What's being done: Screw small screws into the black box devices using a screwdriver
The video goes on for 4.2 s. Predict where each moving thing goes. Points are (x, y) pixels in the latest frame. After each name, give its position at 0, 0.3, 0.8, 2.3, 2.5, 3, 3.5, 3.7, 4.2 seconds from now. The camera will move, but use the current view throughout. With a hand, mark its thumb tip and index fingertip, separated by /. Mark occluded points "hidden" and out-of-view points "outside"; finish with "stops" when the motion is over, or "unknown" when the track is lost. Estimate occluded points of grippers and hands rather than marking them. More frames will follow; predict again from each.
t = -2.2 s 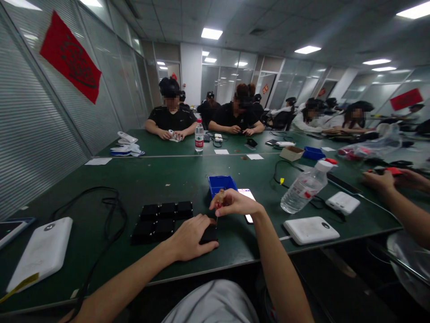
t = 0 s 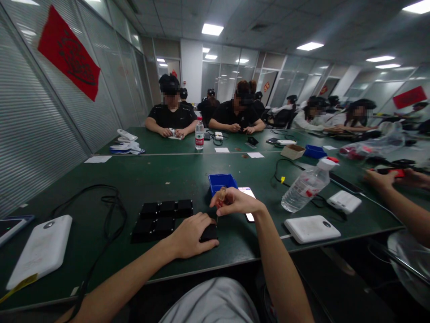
right hand: (216, 216)/(221, 212) (217, 216)/(219, 212) (219, 218)/(219, 210) (218, 216)/(223, 209) (219, 216)/(220, 207) (218, 216)/(224, 211) (220, 218)/(211, 204) (219, 215)/(212, 206) (219, 217)/(221, 210)

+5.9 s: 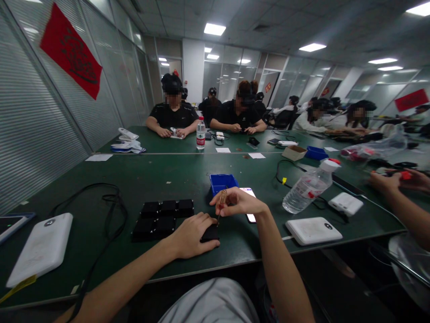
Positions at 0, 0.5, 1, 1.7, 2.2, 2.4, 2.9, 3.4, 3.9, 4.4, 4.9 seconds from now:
small screwdriver with clear amber handle: (221, 205) (221, 206) (221, 205) (221, 206) (222, 204) (223, 198) (214, 198) (215, 208) hidden hidden hidden
right hand: (220, 215)/(216, 209) (220, 216)/(211, 202) (221, 214)/(213, 206) (221, 215)/(218, 209) (222, 212)/(215, 206) (222, 207)/(218, 199) (215, 210)/(212, 196) (217, 218)/(218, 211) (222, 218)/(219, 218) (222, 225)/(210, 218) (224, 224)/(218, 224)

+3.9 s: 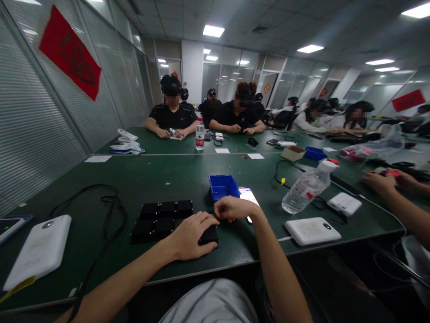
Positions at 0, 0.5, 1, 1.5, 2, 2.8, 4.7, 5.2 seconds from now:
right hand: (221, 219)/(218, 219) (221, 226)/(209, 219) (223, 224)/(217, 225) (222, 226)/(212, 219) (216, 222)/(215, 225) (221, 221)/(214, 215) unknown

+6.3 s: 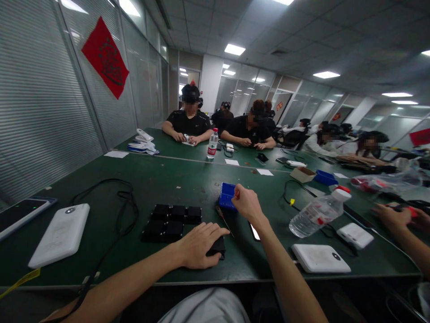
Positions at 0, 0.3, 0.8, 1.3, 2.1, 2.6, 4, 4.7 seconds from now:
small screwdriver with clear amber handle: (222, 217) (222, 217) (222, 217) (222, 217) (222, 217) (224, 225) (231, 235) (228, 238)
left hand: (219, 256)/(230, 235) (218, 255)/(228, 230) (217, 255)/(228, 230) (217, 256)/(228, 230) (218, 254)/(228, 230) (214, 255)/(226, 236) (220, 256)/(223, 251) (219, 256)/(228, 241)
right hand: (237, 198)/(234, 197) (236, 229)/(234, 226) (230, 249)/(229, 233) (229, 252)/(228, 233) (235, 242)/(232, 229) (230, 235)/(228, 237) (234, 236)/(235, 221) (234, 239)/(232, 224)

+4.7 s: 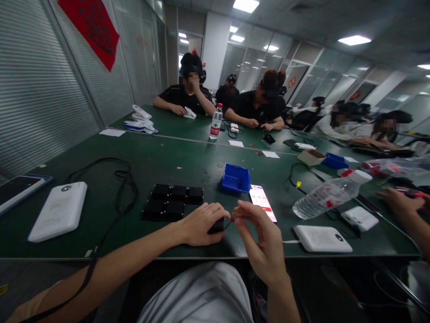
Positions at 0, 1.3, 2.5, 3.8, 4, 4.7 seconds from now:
left hand: (221, 234)/(231, 221) (221, 234)/(232, 212) (223, 234)/(233, 214) (220, 233)/(231, 215) (220, 233)/(229, 214) (221, 231)/(230, 218)
right hand: (239, 220)/(237, 204) (244, 216)/(248, 210) (239, 214)/(245, 212) (241, 214)/(236, 205) (239, 212)/(237, 204) (234, 213)/(237, 210)

